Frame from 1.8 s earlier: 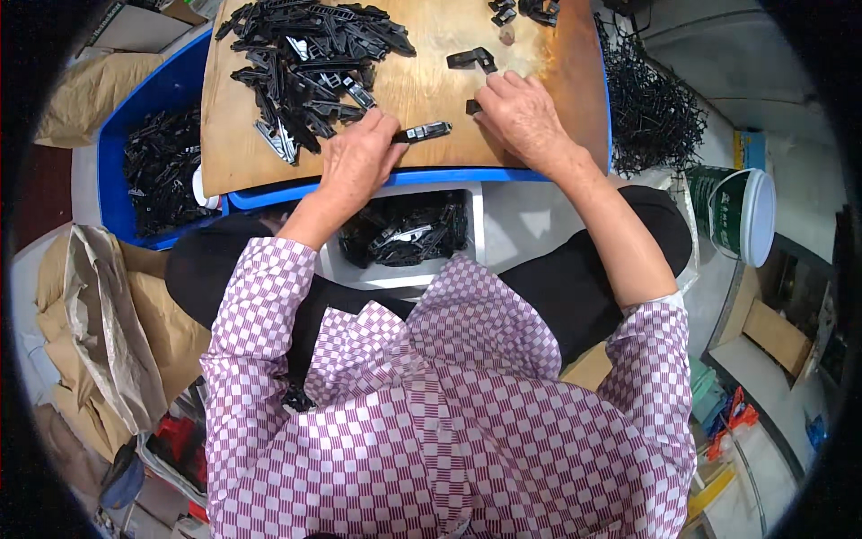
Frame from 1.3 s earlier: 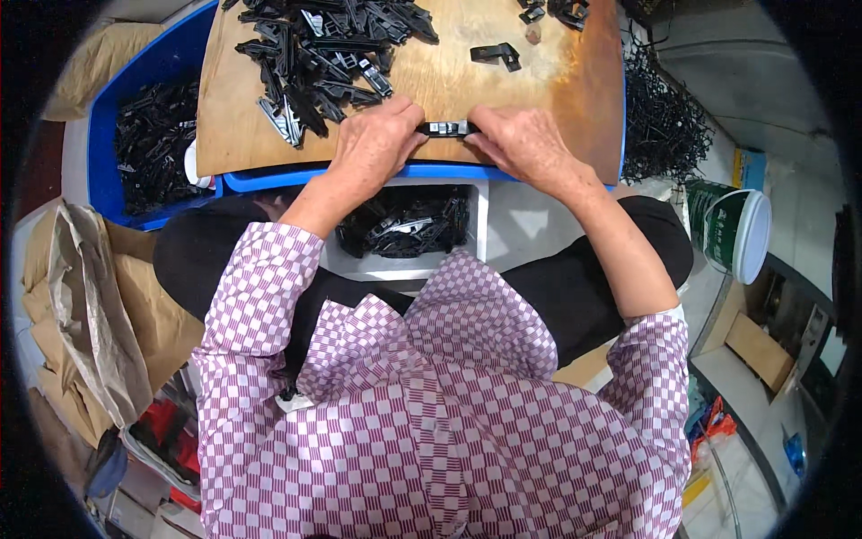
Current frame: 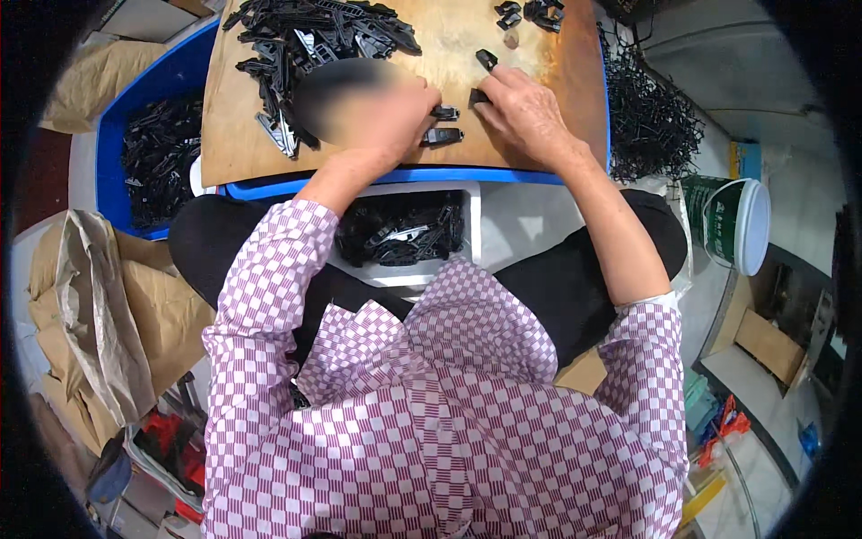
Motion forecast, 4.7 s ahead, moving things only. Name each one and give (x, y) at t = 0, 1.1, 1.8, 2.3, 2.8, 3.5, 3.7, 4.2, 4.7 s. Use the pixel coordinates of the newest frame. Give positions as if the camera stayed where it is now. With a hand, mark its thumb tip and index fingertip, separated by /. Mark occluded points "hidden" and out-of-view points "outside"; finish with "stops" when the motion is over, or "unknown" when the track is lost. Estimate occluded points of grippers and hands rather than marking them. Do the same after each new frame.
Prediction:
black plastic clip body: hidden (377, 91) (432, 90) (444, 98) (444, 94) (439, 110) stops
black plastic clip body: hidden hidden hidden hidden hidden (372, 80) (375, 88) (441, 75) (446, 94)
small black plastic cap: (480, 96) (442, 125) hidden hidden hidden hidden hidden hidden hidden
small black plastic cap: (486, 59) (486, 59) (496, 82) (468, 92) (464, 102) hidden hidden hidden hidden
small black plastic cap: hidden hidden hidden hidden (522, 25) (519, 30) (518, 32) (500, 71) (487, 77)
left hand: (427, 119)/(424, 107) (405, 128)/(405, 116) (427, 96)/(428, 85) (425, 105)/(419, 98) (425, 114)/(420, 107) (361, 87)/(359, 76) (357, 89)/(358, 78) (434, 99)/(435, 88) (428, 91)/(436, 78)
right hand: (482, 105)/(486, 90) (454, 124)/(461, 112) (499, 89)/(500, 72) (478, 105)/(487, 92) (466, 123)/(479, 111) (516, 32)/(513, 18) (520, 52)/(519, 38) (506, 78)/(500, 62) (496, 81)/(494, 71)

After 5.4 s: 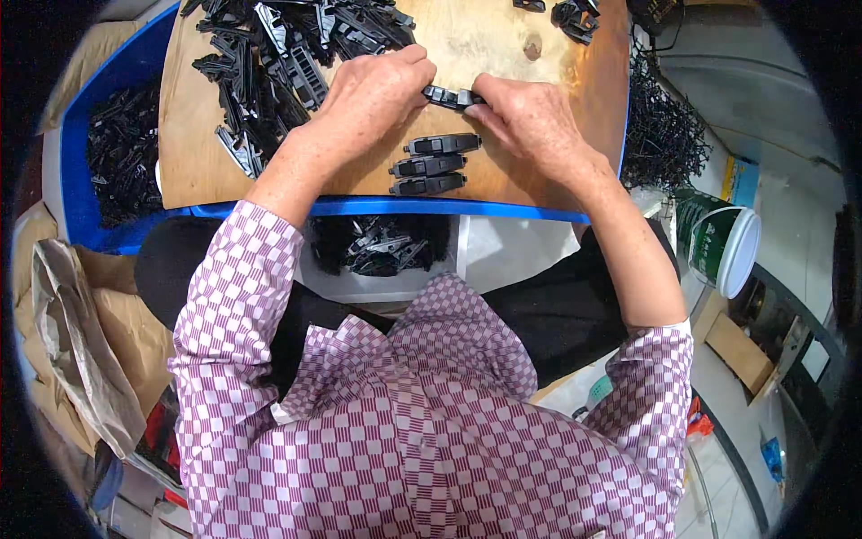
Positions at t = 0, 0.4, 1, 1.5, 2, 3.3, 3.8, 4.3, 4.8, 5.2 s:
black plastic clip body: (447, 97) (428, 94) hidden hidden hidden hidden hidden hidden hidden hidden
black plastic clip body: hidden hidden (363, 70) (395, 100) (404, 128) (425, 142) (423, 144) (416, 147) stops
black plastic clip body: hidden hidden hidden hidden (351, 76) (351, 76) (351, 76) (351, 76) (400, 59) (405, 90)
small black plastic cap: (474, 97) (441, 94) hidden hidden hidden hidden hidden hidden hidden hidden
small black plastic cap: (529, 4) (529, 4) (529, 4) outside (483, 129) (457, 140) (449, 144) hidden hidden hidden
small black plastic cap: hidden hidden hidden hidden hidden hidden hidden hidden (540, 45) (517, 81)
left hand: (415, 98)/(414, 83) (413, 95)/(412, 83) (341, 56)/(356, 42) (374, 95)/(380, 85) (393, 129)/(388, 119) (400, 145)/(391, 134) (403, 148)/(393, 137) (382, 131)/(378, 119) (386, 98)/(397, 86) (392, 91)/(404, 75)
right hand: (475, 111)/(487, 100) (445, 108)/(462, 98) (424, 195)/(430, 175) (522, 10)/outside (485, 121)/(480, 109) (468, 146)/(479, 133) (458, 154)/(473, 143) (485, 93)/(494, 74) (532, 53)/(538, 36) (520, 89)/(526, 75)

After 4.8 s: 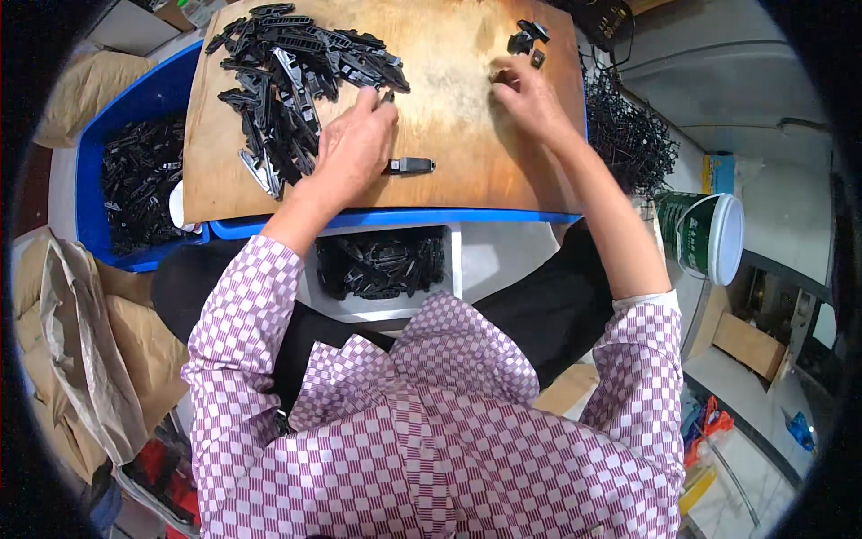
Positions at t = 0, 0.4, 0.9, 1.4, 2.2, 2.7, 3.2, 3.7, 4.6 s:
black plastic clip body: (385, 100) (391, 126) (410, 128) (413, 132) hidden hidden hidden hidden hidden
black plastic clip body: hidden hidden hidden hidden hidden hidden hidden (399, 130) (397, 157)
small black plastic cap: (501, 78) (485, 112) (437, 124) (438, 136) hidden hidden hidden hidden hidden
small black plastic cap: hidden hidden hidden hidden hidden hidden hidden (486, 114) (462, 146)
pile of black plastic clip bodies: (296, 81) (296, 81) (296, 81) (296, 81) (299, 81) (316, 68) stops
left hand: (376, 136)/(385, 125) (380, 130)/(390, 115) (400, 128)/(395, 113) (392, 134)/(389, 123) (305, 150)/(302, 130) (330, 130)/(304, 108) (364, 119)/(357, 101) (392, 136)/(397, 122) (375, 164)/(373, 150)
right hand: (495, 86)/(499, 70) (489, 119)/(492, 106) (443, 135)/(453, 122) (440, 148)/(452, 135) (397, 241)/(402, 226) (490, 84)/(499, 65) (535, 43)/(550, 33) (485, 111)/(488, 104) (464, 155)/(477, 142)

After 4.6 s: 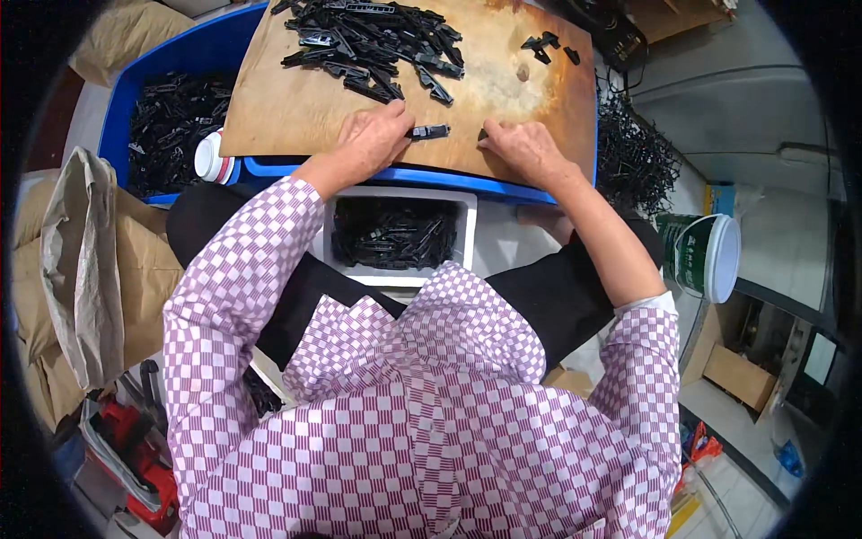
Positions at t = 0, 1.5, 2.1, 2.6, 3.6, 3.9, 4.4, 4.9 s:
black plastic clip body: hidden (389, 94) (389, 94) (391, 100) (416, 114) (419, 122) (442, 129) (442, 131)
small black plastic cap: (483, 135) (452, 153) hidden hidden hidden hidden hidden hidden
small black plastic cap: hidden hidden hidden hidden hidden (488, 129) (483, 127) (461, 135)
left hand: (402, 140)/(402, 127) (415, 158)/(409, 148) (414, 161)/(411, 150) (393, 120)/(387, 106) (401, 127)/(411, 111) (403, 130)/(412, 113) (420, 137)/(419, 123) (424, 138)/(424, 126)
right hand: (485, 143)/(498, 133) (454, 167)/(469, 157) (555, 48)/(565, 37) (518, 96)/(519, 80) (500, 113)/(502, 102) (485, 137)/(488, 115) (483, 139)/(485, 119) (465, 143)/(477, 133)

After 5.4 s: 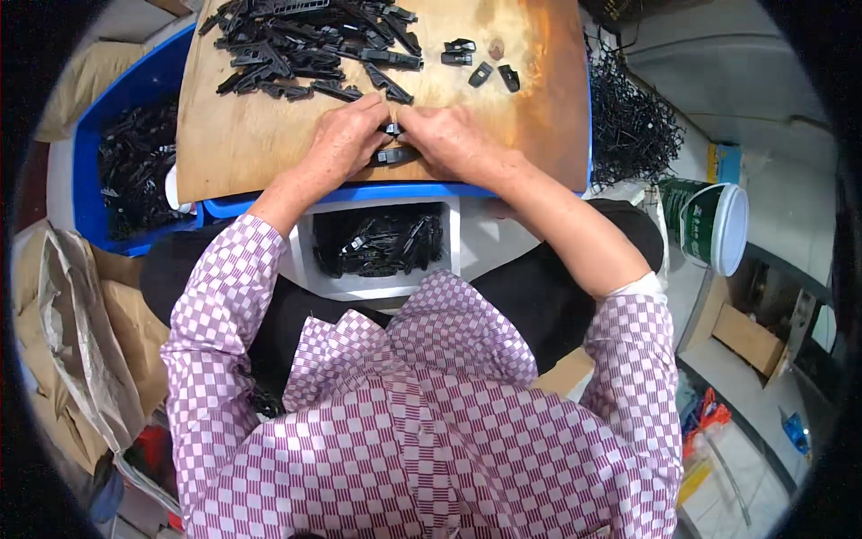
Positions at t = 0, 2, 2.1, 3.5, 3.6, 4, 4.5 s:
black plastic clip body: (338, 92) (387, 124) (384, 124) (389, 139) stops
black plastic clip body: (388, 84) (388, 84) (388, 84) (402, 113) (404, 114) (407, 114) (404, 125)
black plastic clip body: (392, 59) (392, 59) (392, 59) (392, 59) (392, 59) (392, 59) (400, 75)
small black plastic cap: (481, 74) (408, 129) (408, 129) hidden hidden hidden hidden
small black plastic cap: (509, 78) (509, 78) (509, 78) (464, 98) (456, 101) (432, 116) hidden
left hand: (385, 136)/(380, 126) (388, 136)/(380, 126) (387, 136)/(381, 126) (380, 117)/(378, 104) (385, 117)/(383, 104) (387, 121)/(384, 110) (383, 106)/(384, 93)
right hand: (406, 139)/(417, 124) (415, 143)/(423, 128) (407, 144)/(416, 128) (472, 109)/(477, 95) (464, 111)/(473, 98) (438, 131)/(450, 120) (445, 90)/(452, 77)

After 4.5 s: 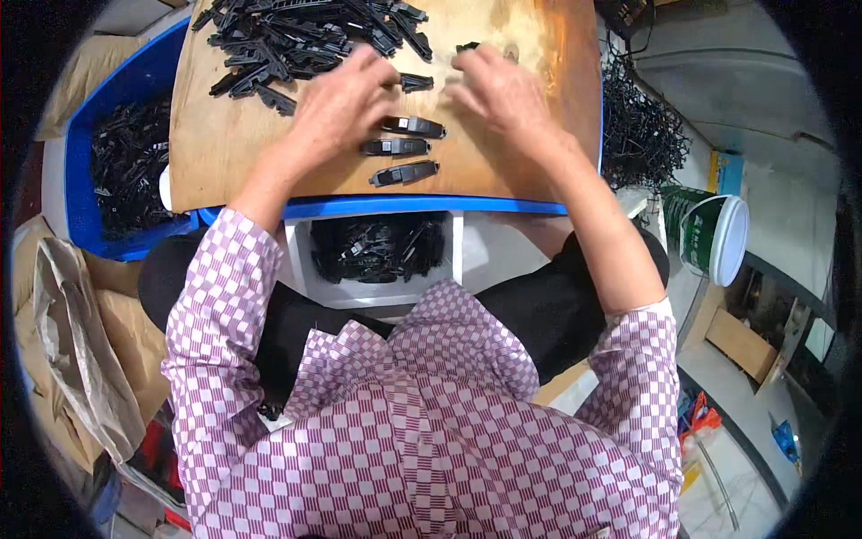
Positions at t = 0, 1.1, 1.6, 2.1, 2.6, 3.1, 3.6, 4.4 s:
black plastic clip body: (408, 82) (417, 110) (418, 106) (416, 118) stops
black plastic clip body: hidden (406, 36) (406, 36) (414, 40) (411, 91) (420, 101) (426, 107) (408, 95)
small black plastic cap: (467, 47) (476, 91) (441, 105) hidden hidden hidden hidden hidden
small black plastic cap: (456, 64) (456, 64) (456, 64) (452, 73) (476, 94) (444, 86) (447, 82) hidden
left hand: (386, 109)/(387, 95) (394, 111)/(393, 96) (400, 118)/(393, 109) (423, 53)/(414, 35) (396, 106)/(393, 89) (399, 107)/(394, 97) (404, 113)/(398, 101) (393, 101)/(391, 90)
right hand: (451, 93)/(459, 79) (480, 99)/(488, 85) (442, 124)/(454, 111) (447, 86)/(446, 71) (471, 86)/(475, 82) (456, 97)/(462, 84) (462, 108)/(469, 97) (419, 101)/(424, 87)

